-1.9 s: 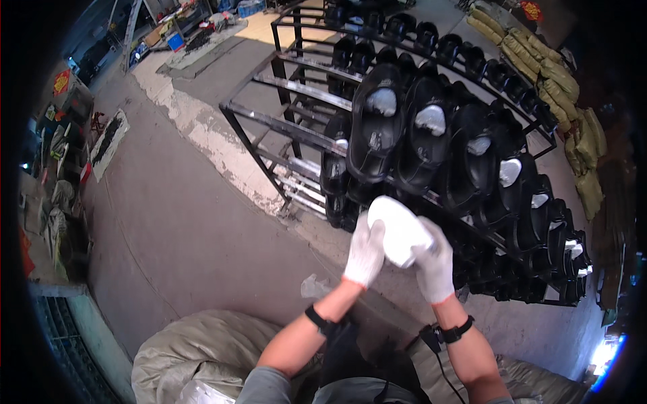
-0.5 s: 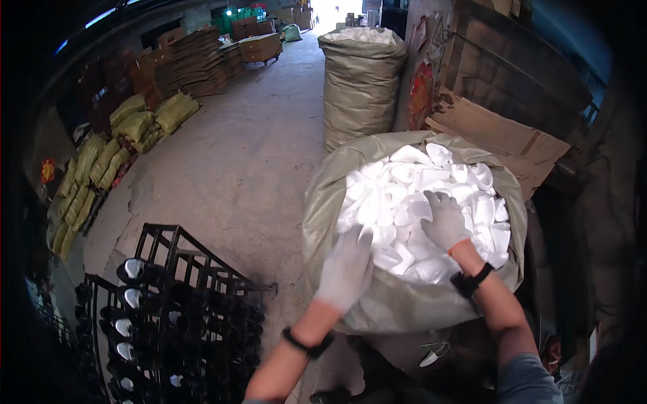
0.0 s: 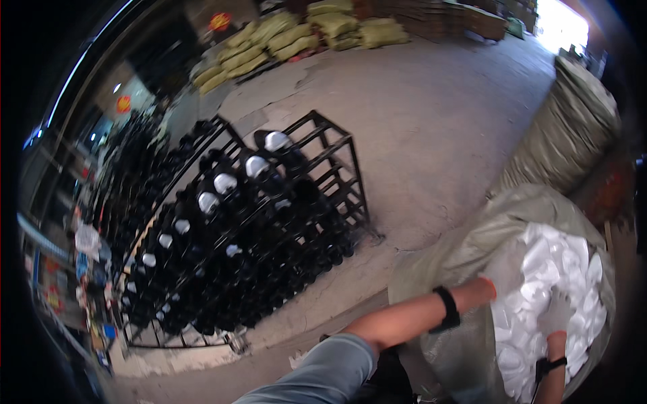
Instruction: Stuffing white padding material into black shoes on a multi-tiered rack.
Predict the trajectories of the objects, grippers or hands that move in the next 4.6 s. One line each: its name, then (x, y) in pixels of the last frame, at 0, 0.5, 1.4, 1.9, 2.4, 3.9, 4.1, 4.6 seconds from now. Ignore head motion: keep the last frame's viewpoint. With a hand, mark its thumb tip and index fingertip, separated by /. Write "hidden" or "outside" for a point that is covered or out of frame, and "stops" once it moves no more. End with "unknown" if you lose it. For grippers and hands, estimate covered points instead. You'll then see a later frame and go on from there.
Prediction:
white foam shoe insert: hidden (379, 347) (279, 268) (253, 242) hidden hidden hidden hidden
white foam shoe insert: hidden hidden hidden hidden hidden (246, 304) (219, 269) hidden
white foam shoe insert: hidden hidden hidden hidden hidden hidden (225, 322) (196, 322)
left hand: (507, 268)/(514, 249) (377, 336)/(375, 325) (309, 227)/(305, 226) (253, 256)/(249, 250) (248, 259)/(236, 247) (246, 320)/(239, 301) (221, 298)/(218, 296) (200, 320)/(187, 313)

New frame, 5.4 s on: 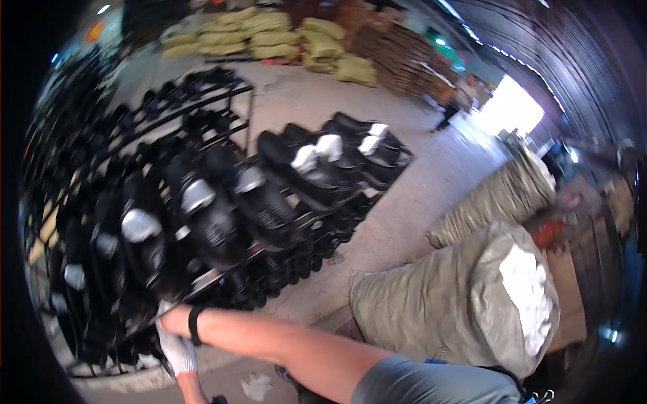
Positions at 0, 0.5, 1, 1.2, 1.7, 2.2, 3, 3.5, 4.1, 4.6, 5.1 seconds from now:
white foam shoe insert: hidden hidden hidden hidden (525, 288) (382, 278) (359, 246) (344, 268) hidden hidden hidden
left hand: (175, 323)/(169, 312) (177, 329)/(161, 316) (503, 288)/(509, 271) (479, 281)/(481, 266) (514, 295)/(515, 277) (370, 271)/(373, 269) (349, 258)/(345, 252) (331, 271)/(326, 265) (285, 278)/(275, 269) (512, 294)/(517, 280) (512, 309)/(505, 304)
right hand: (161, 318)/(161, 318) (200, 330)/(186, 310) (506, 278)/(512, 275) (493, 279)/(497, 275) (528, 287)/(528, 279) (388, 274)/(385, 256) (340, 216)/(334, 205) (354, 258)/(341, 247) (285, 269)/(286, 254) (524, 298)/(533, 281) (535, 316)/(544, 305)

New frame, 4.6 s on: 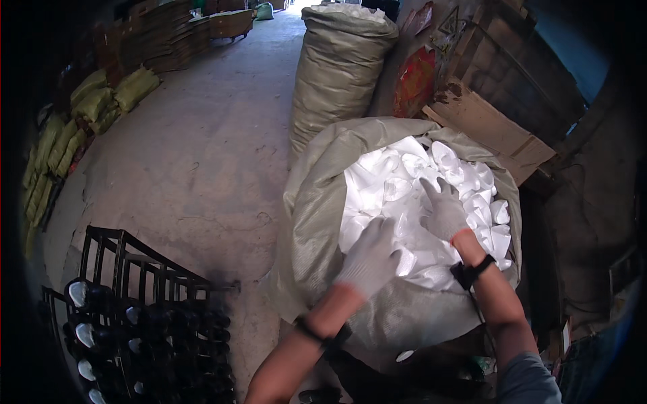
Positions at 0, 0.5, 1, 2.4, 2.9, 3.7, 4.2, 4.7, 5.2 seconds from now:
white foam shoe insert: hidden hidden (270, 288) outside hidden hidden hidden hidden hidden
white foam shoe insert: hidden hidden hidden hidden hidden hidden (278, 317) outside hidden
white foam shoe insert: hidden hidden hidden hidden hidden hidden (323, 354) outside outside
left hand: (397, 251)/(391, 219) (427, 210)/(415, 205) (290, 315)/(275, 311) outside outside (410, 255)/(406, 254) (295, 349)/(288, 323) outside outside
right hand: (429, 215)/(428, 180) (468, 197)/(470, 174) (291, 302)/(270, 270) outside outside (422, 194)/(418, 181) (303, 334)/(295, 307) outside outside

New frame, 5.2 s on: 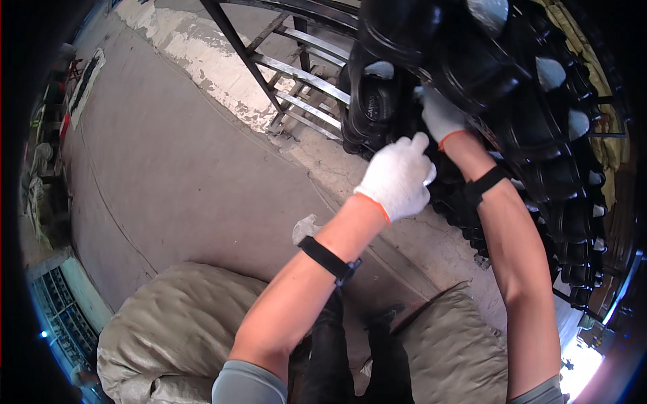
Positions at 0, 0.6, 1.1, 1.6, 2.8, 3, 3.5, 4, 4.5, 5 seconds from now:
white foam shoe insert: (430, 174) (409, 182) hidden hidden hidden hidden hidden hidden hidden hidden
white foam shoe insert: hidden hidden hidden hidden hidden (518, 342) (515, 267) hidden hidden hidden
white foam shoe insert: hidden hidden hidden hidden outside (498, 367) (500, 276) (499, 278) hidden hidden
left hand: (417, 187)/(417, 178) (387, 157)/(383, 156) (372, 157)/(372, 151) (431, 318)/(446, 304) outside (494, 358)/(512, 352) (495, 267)/(496, 265) (493, 274)/(495, 271) (490, 247)/(492, 241) (513, 374)/(524, 378)
right hand: (422, 89)/(425, 74) (416, 196)/(421, 181) (377, 115)/(380, 107) (456, 340)/(468, 325) outside (520, 355)/(519, 338) (521, 272)/(526, 264) (503, 283)/(509, 268) (506, 225)/(510, 214) outside

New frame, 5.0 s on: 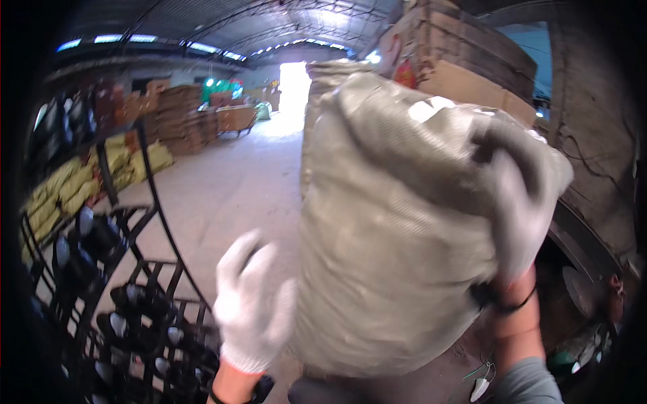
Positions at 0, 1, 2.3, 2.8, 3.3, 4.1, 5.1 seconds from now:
white foam shoe insert: hidden hidden hidden hidden (488, 34) outside (243, 363)
left hand: (283, 282)/(267, 250) (441, 185)/(425, 194) (327, 368)/(267, 341) (467, 183)/(434, 163) (499, 56)/(441, 21) outside (237, 365)/(230, 364)
right hand: (506, 159)/(497, 126) (473, 149)/(463, 176) (455, 98)/(405, 90) (453, 165)/(444, 169) (498, 92)/(474, 106) (275, 399)/(269, 397) (203, 346)/(199, 344)

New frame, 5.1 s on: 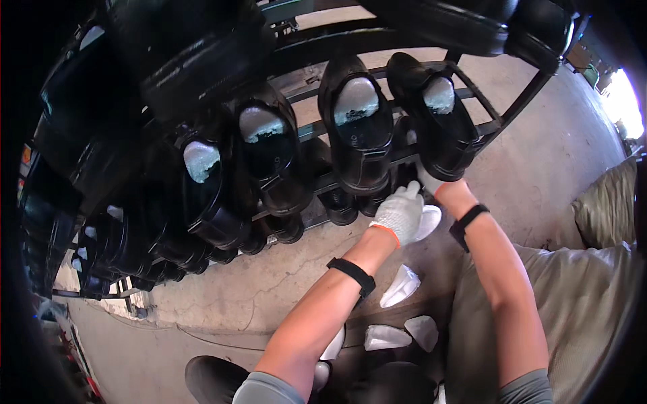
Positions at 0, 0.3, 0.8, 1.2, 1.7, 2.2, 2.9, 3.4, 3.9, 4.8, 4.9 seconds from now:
white foam shoe insert: (425, 222) (410, 221) hidden hidden hidden hidden hidden hidden hidden hidden hidden
white foam shoe insert: (400, 287) (400, 287) (400, 287) (400, 287) (407, 288) (305, 282) hidden hidden hidden hidden hidden
white foam shoe insert: (333, 343) (333, 343) (333, 343) (333, 343) (326, 330) (315, 306) (256, 258) (274, 266) (351, 242) hidden hidden
left hand: (418, 216)/(411, 203) (394, 221)/(387, 212) (351, 215)/(343, 206) (346, 216)/(344, 206) (344, 337)/(335, 315) (318, 310)/(316, 286) (257, 263)/(254, 251) (277, 274)/(269, 261) (347, 251)/(349, 243) (174, 244)/(176, 227) (166, 246)/(166, 230)
right hand: (415, 154)/(411, 146) (418, 177)/(418, 155) (343, 189)/(342, 181) (328, 170)/(331, 159) (400, 293)/(411, 267) (332, 256)/(332, 233) (233, 218)/(230, 203) (268, 195)/(263, 179) (330, 167)/(333, 142) (178, 183)/(171, 168) (160, 177)/(151, 160)

